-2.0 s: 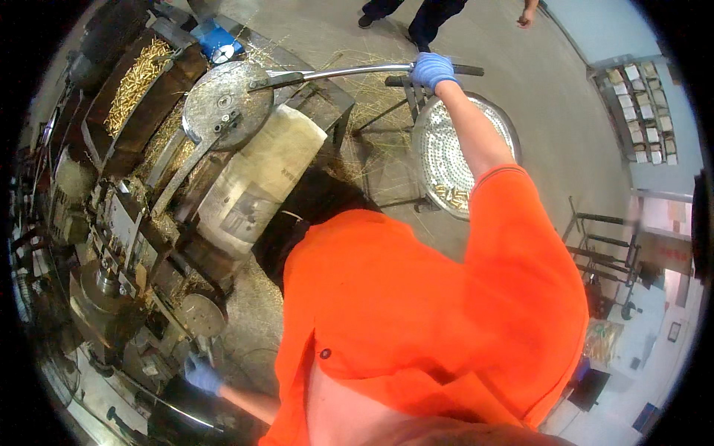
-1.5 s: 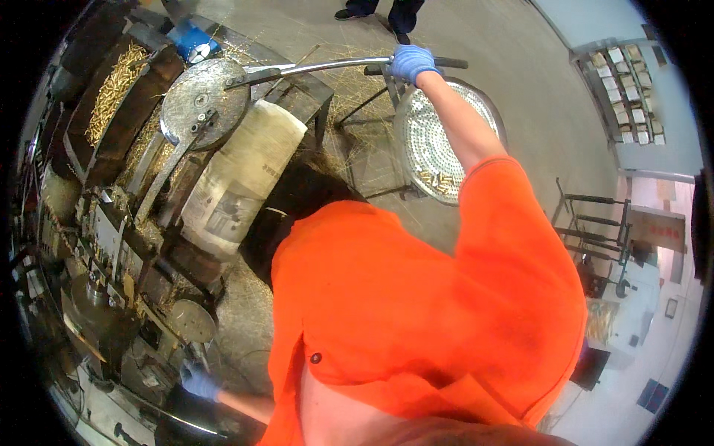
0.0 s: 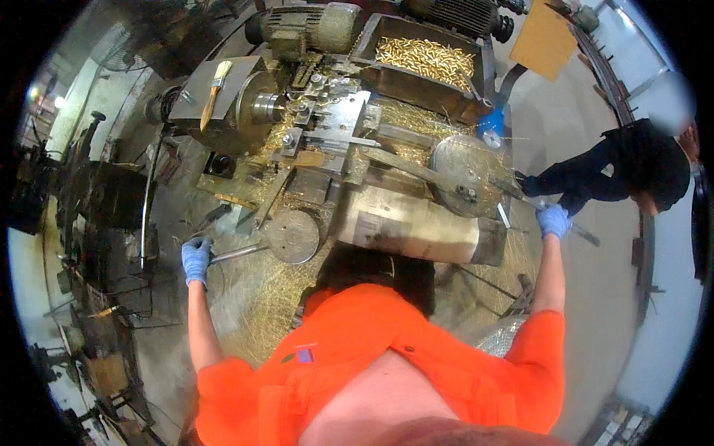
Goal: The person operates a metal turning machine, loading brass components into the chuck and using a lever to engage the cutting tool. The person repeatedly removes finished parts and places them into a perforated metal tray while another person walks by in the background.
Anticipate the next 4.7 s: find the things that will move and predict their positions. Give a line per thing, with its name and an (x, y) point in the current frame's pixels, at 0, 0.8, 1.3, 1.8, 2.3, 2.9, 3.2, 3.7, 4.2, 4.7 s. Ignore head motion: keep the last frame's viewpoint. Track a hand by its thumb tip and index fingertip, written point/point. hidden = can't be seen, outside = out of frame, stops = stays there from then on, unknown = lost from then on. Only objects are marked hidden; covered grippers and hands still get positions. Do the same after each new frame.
long steel feed lever on a disc: (541, 205) (541, 181) (540, 191) (544, 212) (539, 242) (533, 237) (536, 237) (537, 244) (535, 246) (532, 250)
short steel cross-slide lever on a disc: (232, 254) (259, 290) (274, 276) (272, 272) (267, 271) (273, 262) stops
left hand: (209, 238)/(210, 242) (238, 297)/(245, 309) (272, 279)/(276, 292) (269, 278)/(268, 286) (265, 277)/(264, 283) (281, 270)/(272, 270) stops
right hand: (541, 209)/(548, 210) (541, 179)/(546, 178) (541, 190)/(546, 191) (541, 213)/(547, 214) (533, 235)/(541, 240) (558, 283)/(566, 285) (559, 281)/(566, 284) (557, 290)/(563, 291) (553, 294)/(560, 297) (549, 301)/(556, 303)

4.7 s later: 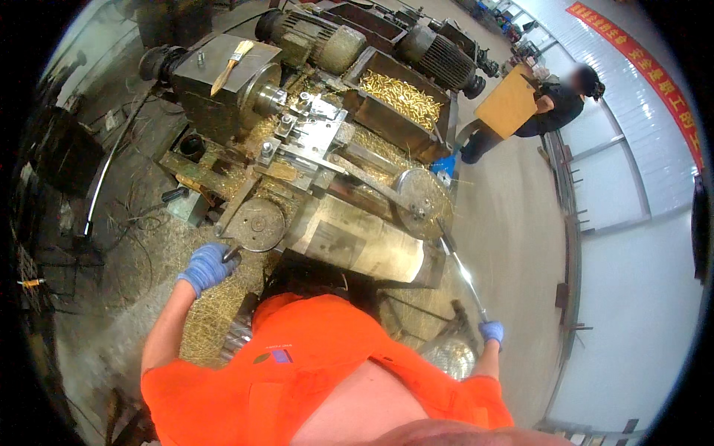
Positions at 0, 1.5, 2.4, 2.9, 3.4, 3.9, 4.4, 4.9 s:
long steel feed lever on a disc: (466, 279) (483, 231) (476, 267) (485, 223) stops
short steel cross-slide lever on a disc: (229, 254) (197, 256) (200, 200) stops
left hand: (238, 260)/(227, 262) (150, 229)/(154, 239) (183, 147)/(180, 154) (176, 204)/(168, 198) (179, 200)/(173, 199) (172, 163)/(174, 166) (194, 161)/(193, 156) (194, 160)/(193, 157)
right hand: (480, 325)/(487, 328) (480, 231)/(483, 228) (464, 254)/(470, 254) (439, 264)/(449, 263) (422, 278)/(429, 280) (425, 276)/(429, 278) (423, 270)/(425, 275) (433, 238)/(435, 242)

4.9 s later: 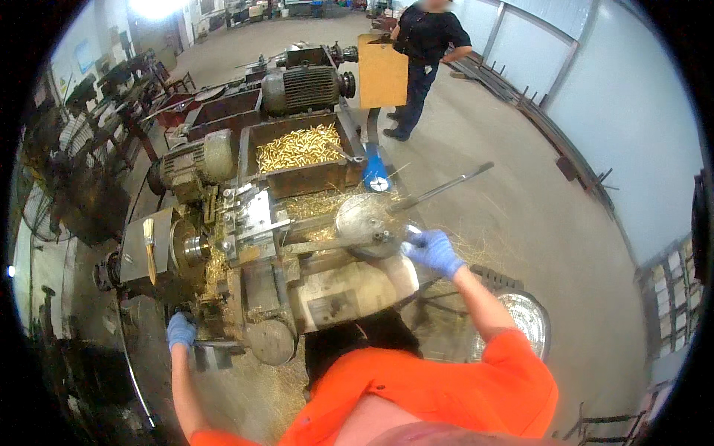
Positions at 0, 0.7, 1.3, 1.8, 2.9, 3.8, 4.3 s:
left hand: (190, 321)/(187, 319) (190, 317)/(187, 316) (188, 320)/(186, 320) (188, 316)/(185, 316) (186, 314)/(181, 312) (186, 313)/(179, 310) (133, 359)/(127, 356)
right hand: (403, 248)/(410, 247) (293, 202)/(302, 195) (255, 206)/(253, 198) (289, 200)/(292, 189) (477, 277)/(479, 270) (472, 263)/(474, 259) (393, 212)/(396, 199)

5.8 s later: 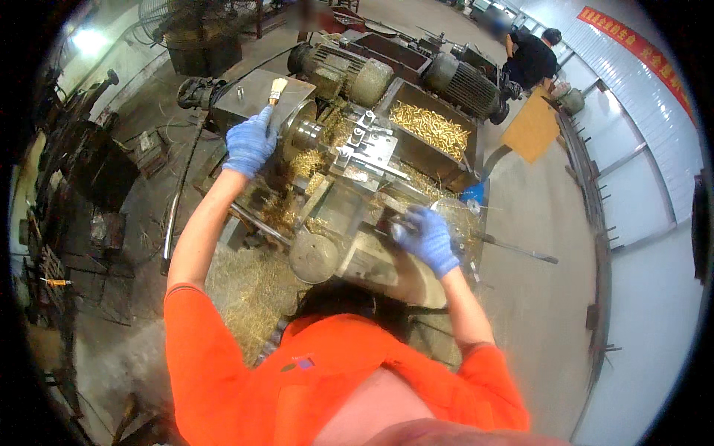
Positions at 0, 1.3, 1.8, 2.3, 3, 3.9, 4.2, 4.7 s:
wooden-handled paintbrush: (271, 104) hidden (282, 88) (272, 101) stops
small brass component: hidden hidden hidden hidden (425, 414) (402, 254) (379, 233) (329, 142)
left hand: (280, 122)/(272, 109) (337, 118)/(337, 117) (285, 96)/(278, 86) (217, 108)/(210, 101) (283, 139)/(280, 130) (408, 248)/(400, 255) (380, 231)/(375, 236) (170, 221)/(165, 215)
right hand: (399, 229)/(407, 218) (435, 285)/(443, 283) (441, 295)/(448, 294) (493, 372)/(491, 377) (426, 418)/(431, 424) (398, 272)/(405, 262) (376, 251)/(380, 247) (327, 159)/(339, 149)

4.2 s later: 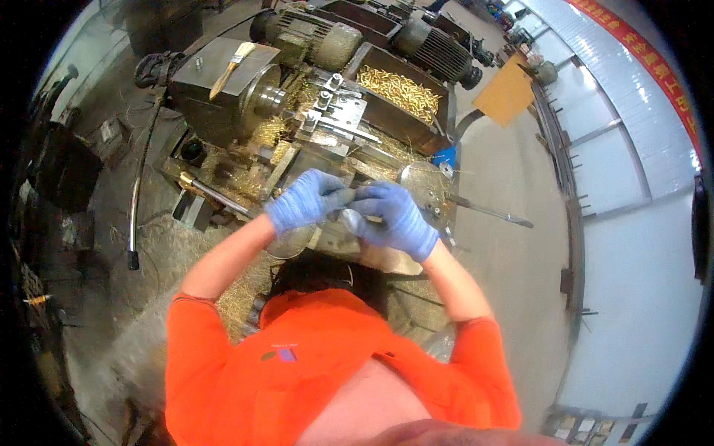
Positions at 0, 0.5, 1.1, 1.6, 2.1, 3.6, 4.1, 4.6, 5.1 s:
long curved chuck lever with black tip: (138, 178) (138, 178) (139, 175) (111, 149) (116, 152) (113, 161) stops
small brass component: (350, 200) (290, 107) (286, 106) hidden hidden (289, 107) stops
left hand: (352, 197)/(347, 203) (133, 210)/(127, 205) (143, 228)/(134, 227) (85, 200)/(86, 204) (102, 211)/(96, 208) (176, 203)/(173, 206) (186, 210)/(181, 210) (172, 212)/(168, 213) (177, 216)/(170, 211)
right hand: (350, 219)/(354, 214) (292, 125)/(305, 114) (282, 128)/(293, 116) (270, 123)/(298, 117) (268, 119)/(289, 114) (425, 241)/(428, 247) (422, 246)/(427, 252) stops

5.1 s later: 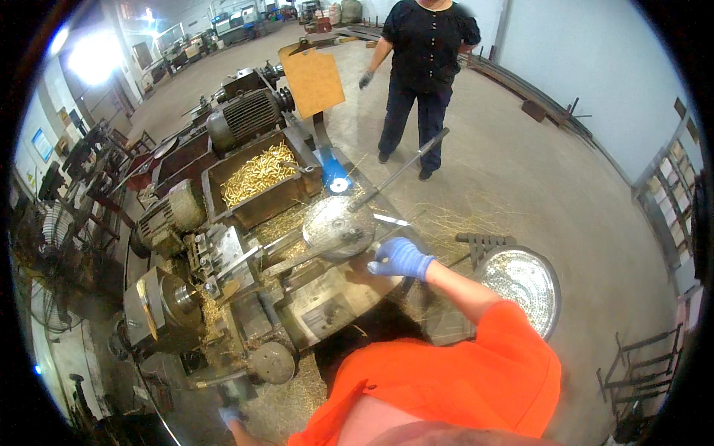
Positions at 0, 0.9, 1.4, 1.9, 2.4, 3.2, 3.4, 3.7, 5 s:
long steel feed lever on a disc: (402, 168) (402, 168) (402, 168) (406, 170) (434, 192) (453, 220) (452, 221) (448, 226) (445, 202)
short steel cross-slide lever on a disc: (221, 379) (221, 379) (221, 379) (229, 376) (227, 380) (224, 381) (224, 380) (225, 379) (249, 413)
left hand: (235, 401)/(228, 402) (227, 390)/(231, 398) (225, 402)/(220, 397) (199, 362)/(198, 365) (192, 363)/(194, 368) (187, 365)/(186, 370) (185, 365)/(186, 369) (187, 365)/(188, 371) (225, 423)/(230, 425)
right hand: (371, 266)/(383, 262) (374, 268)/(383, 260) (372, 261)/(379, 252) (402, 190)/(397, 171) (429, 200)/(434, 189) (478, 229)/(487, 226) (476, 232)/(486, 230) (454, 235)/(465, 229) (469, 200)/(477, 197)

